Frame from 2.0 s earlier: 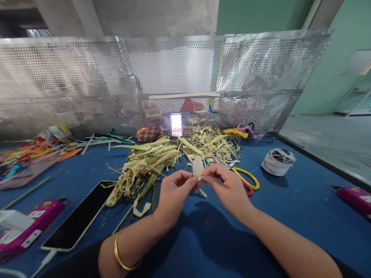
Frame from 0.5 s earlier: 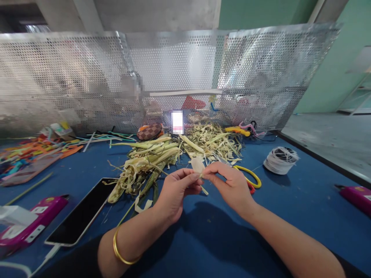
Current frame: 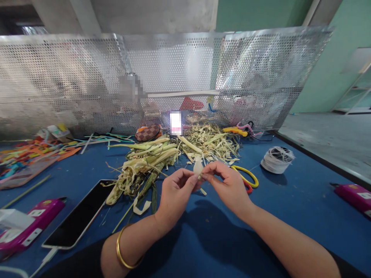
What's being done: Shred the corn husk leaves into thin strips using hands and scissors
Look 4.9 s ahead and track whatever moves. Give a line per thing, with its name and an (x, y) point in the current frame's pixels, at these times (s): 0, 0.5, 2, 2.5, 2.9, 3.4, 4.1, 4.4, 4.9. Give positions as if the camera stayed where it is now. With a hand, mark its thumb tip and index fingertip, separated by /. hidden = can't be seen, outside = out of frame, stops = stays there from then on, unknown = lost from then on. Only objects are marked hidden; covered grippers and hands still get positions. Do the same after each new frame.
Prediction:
right hand: (203, 174)/(204, 177) (202, 176)/(201, 178) (203, 175)/(204, 177) (202, 175)/(206, 169) (204, 176)/(200, 178) (203, 174)/(204, 177) (203, 174)/(205, 176) (202, 175)/(203, 178) (202, 174)/(206, 175)

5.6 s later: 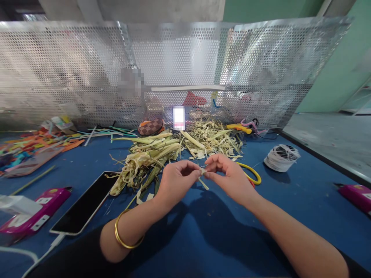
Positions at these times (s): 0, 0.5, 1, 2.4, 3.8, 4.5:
small pale corn husk piece: (202, 171) (202, 167) (204, 144) (207, 145) (205, 148) (221, 153)
red and yellow scissors: (243, 173) (243, 173) (233, 167) (229, 166) (229, 172) (238, 175)
left hand: (204, 170)/(202, 171) (206, 167)/(202, 171) (203, 140)/(200, 144) (209, 146)/(207, 147) (208, 144)/(205, 147) (224, 151)/(219, 155)
right hand: (205, 172)/(207, 165) (201, 170)/(207, 166) (239, 176)/(235, 168) (224, 174)/(221, 160) (229, 173)/(229, 167) (220, 153)/(223, 158)

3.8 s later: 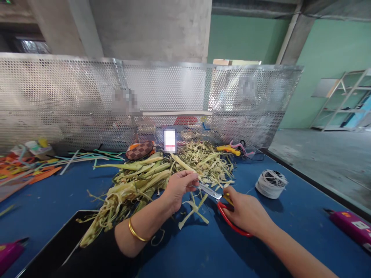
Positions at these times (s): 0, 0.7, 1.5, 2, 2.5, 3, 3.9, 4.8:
small pale corn husk piece: (197, 179) (212, 189) (214, 190) (212, 188) (211, 185) (235, 222) (217, 215) (216, 214)
red and yellow scissors: (224, 202) (233, 215) (233, 215) (233, 215) (233, 215) (233, 215) (253, 232) outside
length of thin white thread: hidden hidden hidden hidden (229, 183) (253, 206) (214, 253) (216, 253)
left hand: (200, 174)/(197, 178) (215, 187)/(211, 191) (218, 189)/(213, 194) (214, 180)/(212, 185) (215, 179)/(211, 184) (244, 222)/(239, 223) (221, 210)/(219, 216) (219, 211)/(219, 216)
right hand: (224, 204)/(223, 196) (211, 192)/(215, 194) (221, 192)/(219, 195) (232, 194)/(230, 195) (237, 183)/(235, 186) (226, 251)/(220, 254) (266, 248)/(249, 219) (292, 264)/(272, 264)

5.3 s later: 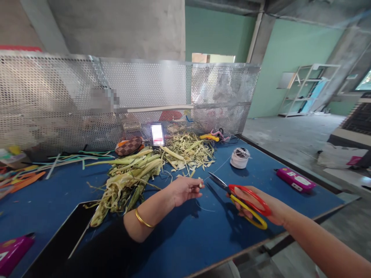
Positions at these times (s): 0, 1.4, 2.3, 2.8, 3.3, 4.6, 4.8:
small pale corn husk piece: (201, 184) (200, 197) (199, 185) (202, 186) (202, 182) (190, 154) (190, 155)
red and yellow scissors: (236, 195) (238, 194) (238, 194) (238, 194) (238, 194) (213, 180) (209, 177)
length of thin white thread: (201, 206) (200, 208) (196, 202) (190, 205) (192, 203) hidden hidden
left hand: (204, 181)/(203, 185) (206, 194)/(202, 198) (203, 182)/(199, 181) (203, 188)/(202, 188) (201, 183)/(201, 185) (189, 155)/(190, 156) (189, 155)/(189, 157)
right hand: (230, 188)/(231, 199) (199, 188)/(201, 193) (197, 187)/(201, 190) (201, 186)/(205, 190) (209, 180)/(206, 182) (206, 185)/(205, 175) (202, 181)/(200, 174)

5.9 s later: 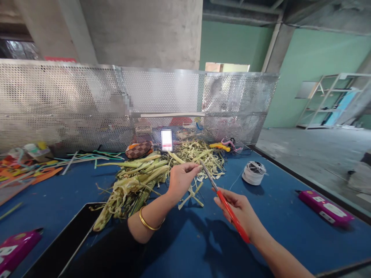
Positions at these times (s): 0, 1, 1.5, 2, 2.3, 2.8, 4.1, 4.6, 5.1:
small pale corn husk piece: (201, 168) (219, 180) (213, 193) (213, 196) (214, 196) (215, 195) (224, 189) (217, 194) (201, 183)
red and yellow scissors: (222, 198) (232, 218) stops
left hand: (200, 168)/(201, 169) (216, 181)/(216, 183) (218, 196)/(218, 199) (218, 199)/(216, 200) (216, 198)/(215, 201) (212, 195)/(212, 201) (213, 206)/(214, 205) (188, 199)/(185, 198) (193, 191)/(194, 196)
right hand: (211, 199)/(211, 201) (229, 193)/(223, 187) (216, 193)/(212, 191) (216, 194)/(215, 198) (216, 195)/(215, 197) (217, 198)/(212, 194) (225, 190)/(225, 192) (219, 194)/(219, 197) (203, 185)/(203, 185)

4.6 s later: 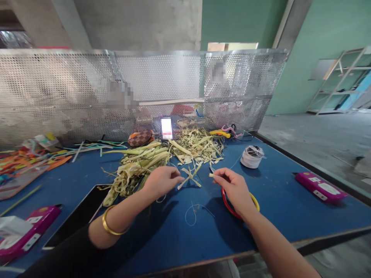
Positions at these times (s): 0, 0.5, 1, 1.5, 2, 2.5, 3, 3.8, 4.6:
small pale corn husk piece: (212, 175) (197, 166) (191, 169) (194, 168) (191, 176) (192, 177) (193, 176) (193, 175) (190, 173)
left hand: (185, 180)/(183, 180) (190, 174)/(190, 178) (191, 172)/(191, 177) (190, 176)/(190, 179) (191, 176)/(194, 179) (193, 178)/(193, 181) (192, 175)/(193, 177) (193, 175)/(195, 177) (191, 174)/(191, 176)
right hand: (213, 175)/(213, 178) (199, 168)/(199, 168) (192, 170)/(193, 172) (195, 167)/(194, 170) (194, 174)/(194, 176) (193, 175)/(194, 178) (194, 172)/(195, 175) (194, 172)/(196, 175) (200, 173)/(193, 176)

